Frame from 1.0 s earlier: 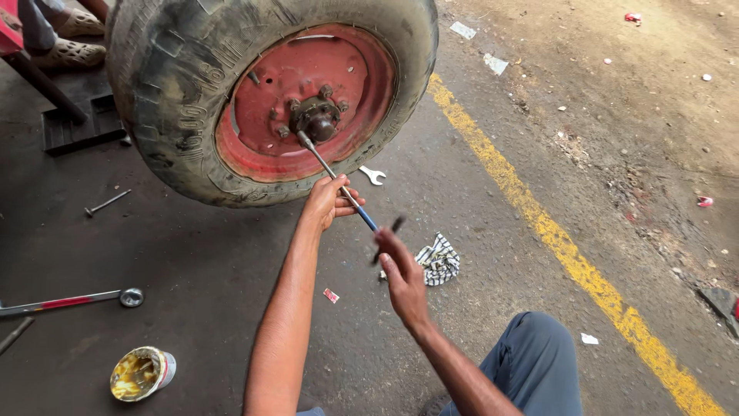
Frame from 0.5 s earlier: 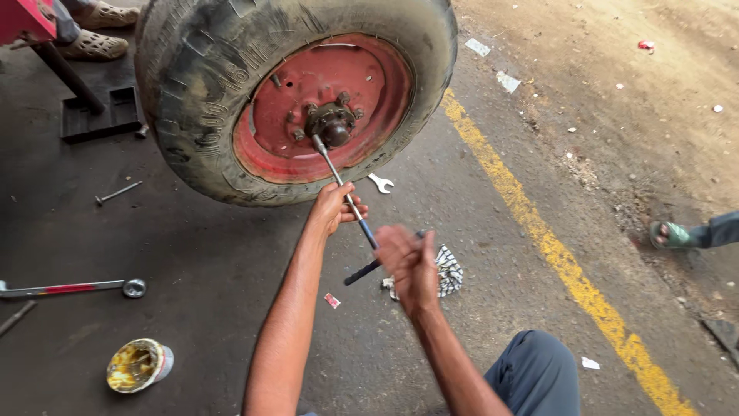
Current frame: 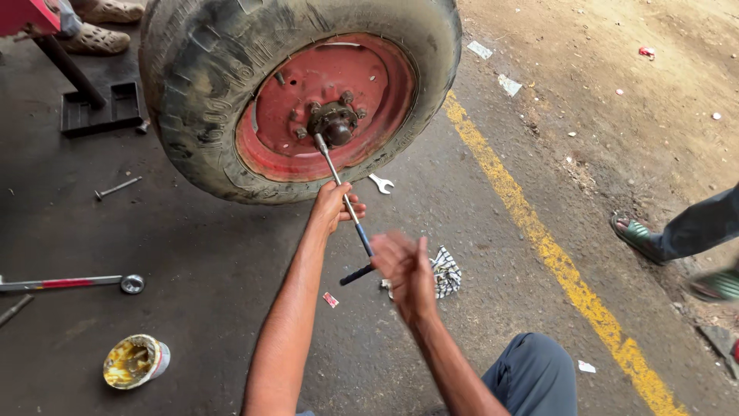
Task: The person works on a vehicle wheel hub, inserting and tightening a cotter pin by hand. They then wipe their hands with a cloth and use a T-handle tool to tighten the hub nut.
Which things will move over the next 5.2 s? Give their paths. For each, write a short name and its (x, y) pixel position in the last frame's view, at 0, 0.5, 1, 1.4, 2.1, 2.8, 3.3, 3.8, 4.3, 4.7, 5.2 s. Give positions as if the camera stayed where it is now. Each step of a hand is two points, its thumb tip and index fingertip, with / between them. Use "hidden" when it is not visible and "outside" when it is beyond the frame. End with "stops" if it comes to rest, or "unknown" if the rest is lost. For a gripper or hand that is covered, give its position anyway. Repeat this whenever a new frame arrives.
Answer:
right hand: (417, 245)/(396, 236) (404, 251)/(392, 243) (390, 251)/(376, 235) (375, 264)/(362, 266) (358, 276)/(340, 272) (377, 249)/(384, 237) (353, 261)/(339, 240) (370, 268)/(379, 266) (353, 261)/(365, 262) (377, 251)/(377, 235) (375, 259)/(376, 236)

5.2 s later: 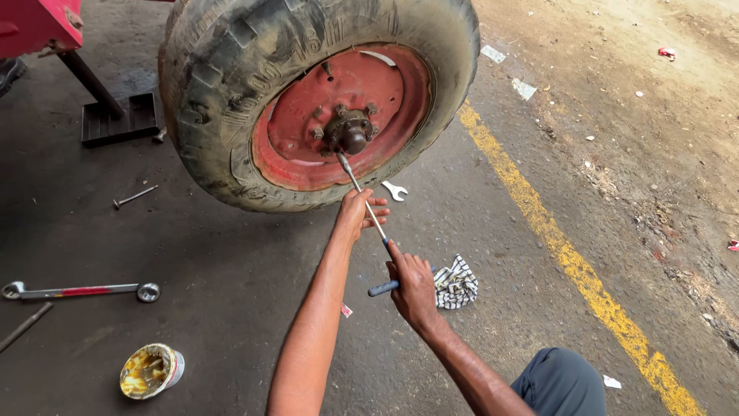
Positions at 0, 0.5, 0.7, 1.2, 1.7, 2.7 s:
left hand: (367, 190)/(369, 190) (367, 191)/(371, 195) (366, 192)/(371, 195) (374, 197)/(377, 202) (378, 201)/(381, 206) (383, 205)/(386, 210)
right hand: (390, 267)/(391, 242) (391, 255)/(393, 235) (392, 262)/(389, 237) (414, 273)/(388, 270) (415, 261)/(393, 268) (412, 265)/(403, 274)

